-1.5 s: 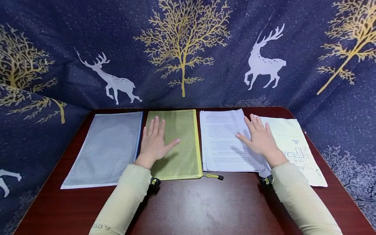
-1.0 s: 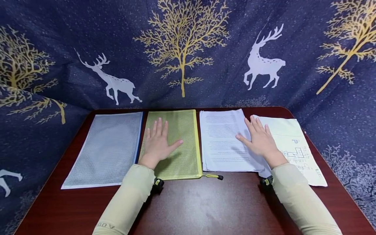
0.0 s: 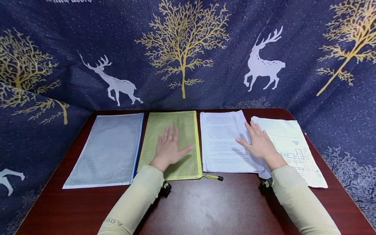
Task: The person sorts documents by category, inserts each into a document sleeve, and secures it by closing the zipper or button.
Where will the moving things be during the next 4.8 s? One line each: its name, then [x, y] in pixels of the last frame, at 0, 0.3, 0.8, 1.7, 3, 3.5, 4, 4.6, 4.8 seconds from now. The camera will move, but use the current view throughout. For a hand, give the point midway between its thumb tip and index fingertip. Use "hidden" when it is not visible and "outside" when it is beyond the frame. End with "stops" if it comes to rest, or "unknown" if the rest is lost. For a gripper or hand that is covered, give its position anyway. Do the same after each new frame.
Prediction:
right hand: [242, 130] [242, 131] [243, 133] [246, 139] [251, 141] [257, 141] [257, 143] [253, 140] [249, 138]

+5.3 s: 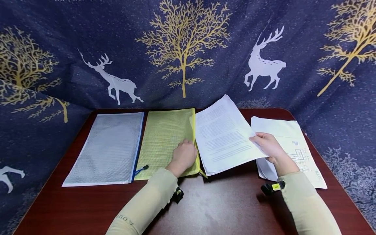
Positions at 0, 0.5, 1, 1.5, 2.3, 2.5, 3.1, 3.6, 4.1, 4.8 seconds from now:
stack of printed text pages: [224, 136] [220, 132] [219, 133] [217, 133] [212, 135] [211, 135] [207, 136] [204, 136] [199, 137] [191, 137]
left hand: [192, 148] [192, 150] [192, 152] [198, 156] [192, 150] [193, 150] [194, 151] [194, 149] [195, 148] [196, 147]
right hand: [249, 137] [243, 136] [240, 140] [238, 141] [237, 139] [236, 140] [231, 141] [227, 143] [221, 144] [215, 144]

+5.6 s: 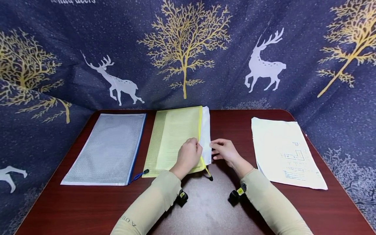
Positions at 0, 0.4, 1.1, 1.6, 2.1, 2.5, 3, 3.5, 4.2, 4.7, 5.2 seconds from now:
yellow mesh zipper sleeve: [176, 140] [175, 140] [179, 140] stops
left hand: [197, 146] [198, 146] [198, 148] [200, 149] [201, 149] [202, 148] [201, 146] [207, 148] [210, 164] stops
right hand: [209, 145] [206, 145] [210, 136] [213, 136] [208, 138] [205, 138] [207, 140] [212, 174] [214, 174] [213, 170] [213, 165]

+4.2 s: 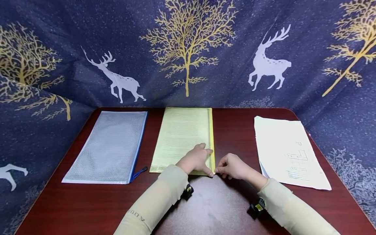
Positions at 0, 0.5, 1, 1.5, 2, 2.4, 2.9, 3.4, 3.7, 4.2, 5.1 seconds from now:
right hand: [216, 173] [216, 169] [215, 164] [215, 160] [214, 156] [214, 154] [214, 150] [213, 147] [213, 145] [212, 142] [211, 134]

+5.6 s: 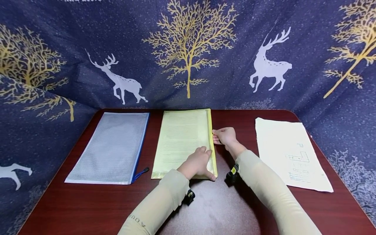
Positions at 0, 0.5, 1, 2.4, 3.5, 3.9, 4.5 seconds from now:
left hand: [213, 165] [212, 171] [211, 176] [210, 178] [211, 177] [211, 176] [215, 172]
right hand: [212, 132] [213, 128] [213, 125] [213, 110] [215, 100] [215, 114] [223, 128]

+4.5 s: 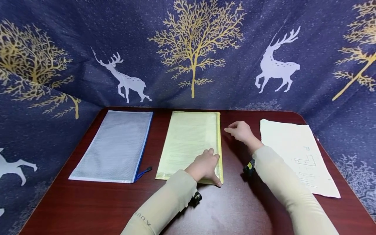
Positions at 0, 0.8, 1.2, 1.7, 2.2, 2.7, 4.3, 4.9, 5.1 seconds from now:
yellow mesh zipper sleeve: [192, 146] [201, 144] [206, 143] stops
blue mesh zipper sleeve: [116, 146] [116, 146] [116, 146] [116, 146] [116, 146] [116, 146] [132, 145] [146, 144] [150, 144]
white sheets with diagram: [295, 157] [295, 157] [295, 157] [290, 155] [292, 155] [292, 156] hidden [285, 138] [283, 137]
left hand: [219, 174] [230, 169] [234, 169] [233, 158] [203, 146] [170, 141] [150, 143] [163, 142] [167, 143]
right hand: [227, 128] [275, 139] [301, 149] [300, 153] stops

